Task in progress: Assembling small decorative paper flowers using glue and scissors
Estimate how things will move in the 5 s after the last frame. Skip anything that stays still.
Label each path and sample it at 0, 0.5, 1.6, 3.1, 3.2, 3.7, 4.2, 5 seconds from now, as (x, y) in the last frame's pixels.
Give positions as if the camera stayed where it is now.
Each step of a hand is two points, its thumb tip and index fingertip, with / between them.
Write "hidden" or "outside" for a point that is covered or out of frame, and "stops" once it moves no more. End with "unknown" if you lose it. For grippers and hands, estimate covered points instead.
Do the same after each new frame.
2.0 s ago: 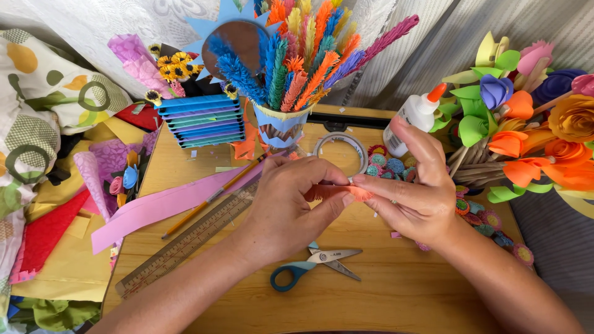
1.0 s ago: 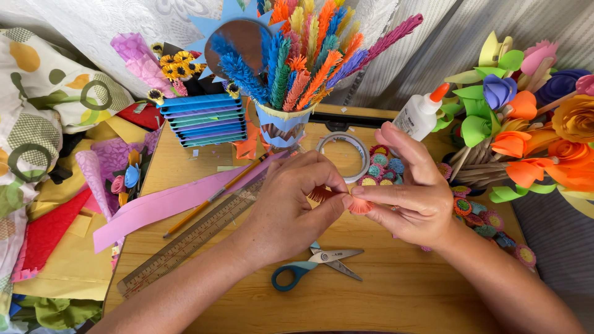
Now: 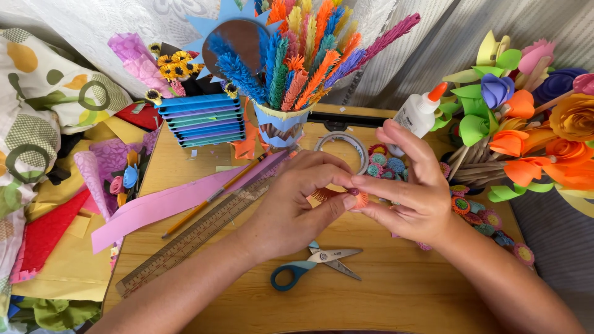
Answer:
orange fringed paper flower: (359, 199) (358, 201) (364, 215) (354, 196) (357, 198) (363, 215) (361, 205) (352, 197)
left hand: (356, 198)/(356, 190) (359, 198)/(351, 192) (355, 207)/(349, 204) (342, 192)/(337, 193) (341, 191)/(336, 194) (354, 206)/(357, 200) (356, 199)/(359, 196) (340, 191)/(339, 193)
right hand: (358, 203)/(358, 180) (357, 200)/(352, 187) (361, 219)/(360, 202) (359, 196)/(356, 183) (364, 197)/(356, 186) (359, 219)/(358, 204) (359, 203)/(357, 190) (347, 197)/(348, 184)

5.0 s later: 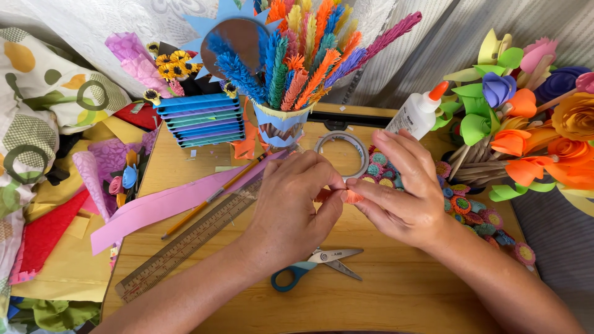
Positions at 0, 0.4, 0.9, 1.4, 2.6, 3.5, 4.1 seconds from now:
orange fringed paper flower: (352, 197) (356, 201) (363, 202) (359, 198) (354, 194) (360, 201) (361, 198)
left hand: (340, 191)/(339, 193) (344, 194)/(341, 193) (356, 198)/(368, 191) (357, 194)/(346, 193) (349, 191)/(345, 189) (352, 195)/(349, 186) (360, 197)/(358, 191)
right hand: (347, 197)/(348, 184) (352, 199)/(351, 187) (364, 209)/(371, 160) (354, 199)/(353, 183) (355, 192)/(351, 180) (360, 202)/(353, 190) (360, 203)/(364, 174)

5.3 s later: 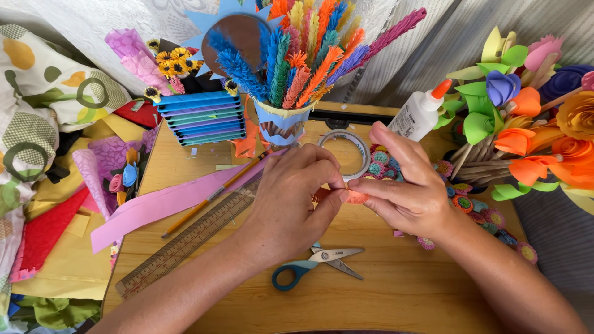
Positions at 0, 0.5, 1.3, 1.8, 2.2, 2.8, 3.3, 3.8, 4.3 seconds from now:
orange fringed paper flower: (356, 197) (363, 208) (352, 184) (357, 186) (358, 196) (358, 193) (359, 199) (362, 204) (364, 208)
left hand: (341, 193)/(338, 192) (353, 200)/(349, 199) (349, 182)/(348, 177) (349, 186)/(347, 180) (358, 194)/(352, 191) (352, 189)/(342, 195) (347, 193)/(341, 195) (363, 203)/(364, 199) (362, 204)/(352, 197)
right hand: (361, 197)/(353, 182) (361, 209)/(357, 194) (356, 202)/(362, 182) (359, 192)/(364, 169) (360, 192)/(355, 185) (358, 191)/(357, 177) (358, 195)/(356, 185) (358, 206)/(377, 172) (355, 201)/(351, 190)

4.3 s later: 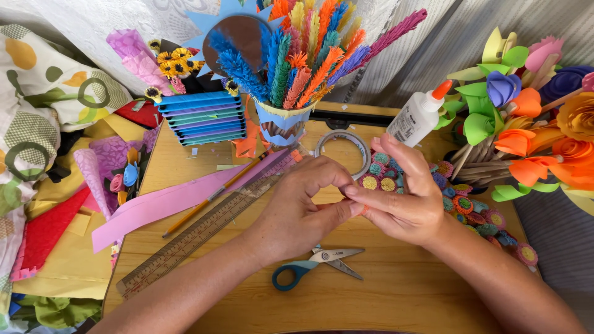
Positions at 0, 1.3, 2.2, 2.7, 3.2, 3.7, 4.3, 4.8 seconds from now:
orange fringed paper flower: (364, 209) (357, 200) (363, 203) (359, 200) (357, 195) (355, 196) (360, 208) (366, 209)
left hand: (362, 204)/(352, 198) (345, 194)/(338, 198) (360, 201)/(366, 194) (357, 199)/(345, 197) (353, 197)/(344, 191) (351, 192)/(331, 202) (349, 201)/(335, 207) (359, 207)/(374, 201)
right hand: (355, 202)/(351, 190) (359, 196)/(353, 185) (358, 204)/(373, 158) (355, 200)/(353, 185) (358, 191)/(352, 180) (357, 194)/(353, 181) (359, 207)/(355, 195) (360, 208)/(382, 157)

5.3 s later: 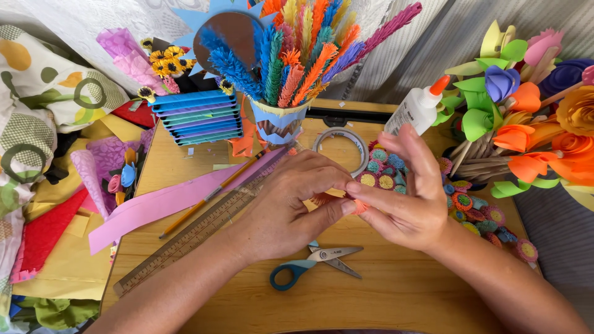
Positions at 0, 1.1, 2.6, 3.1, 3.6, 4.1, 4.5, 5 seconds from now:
left hand: (357, 204)/(355, 195) (348, 192)/(337, 200) (356, 196)/(341, 196) (349, 195)/(340, 199) (344, 200)/(334, 207) (356, 206)/(371, 201) (350, 195)/(344, 195) (356, 200)/(344, 196)
right hand: (356, 202)/(354, 187) (356, 197)/(352, 185) (354, 200)/(349, 187) (356, 197)/(354, 182) (352, 207)/(353, 195) (363, 214)/(381, 174) (356, 201)/(363, 176) (355, 201)/(351, 186)

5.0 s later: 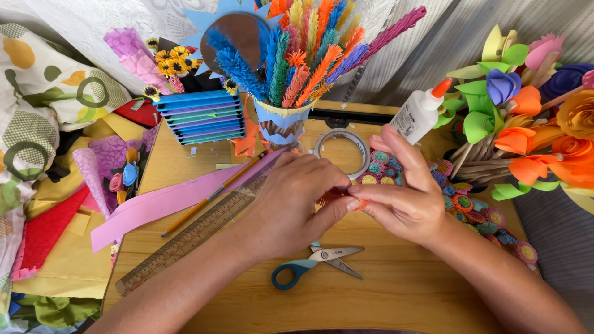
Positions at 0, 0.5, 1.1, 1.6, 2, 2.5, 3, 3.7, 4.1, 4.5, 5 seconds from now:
orange fringed paper flower: (360, 203) (356, 199) (358, 214) (358, 202) (356, 196) (351, 195) (355, 193) (357, 210) (362, 205) (356, 197) (359, 208)
left hand: (358, 200)/(347, 196) (348, 196)/(334, 205) (355, 211)/(362, 207) (354, 200)/(355, 197) (354, 194)/(340, 194) (357, 195)/(339, 194) (358, 192)/(338, 200) (354, 205)/(354, 194) (354, 204)/(372, 187) (356, 198)/(356, 199) (359, 204)/(342, 203)
right hand: (357, 202)/(353, 187) (354, 197)/(353, 185) (356, 214)/(353, 204) (362, 206)/(372, 185) (354, 201)/(358, 181) (356, 195)/(350, 184) (360, 191)/(357, 177) (359, 209)/(355, 198) (358, 206)/(367, 168) (355, 206)/(369, 148) (352, 205)/(350, 191)

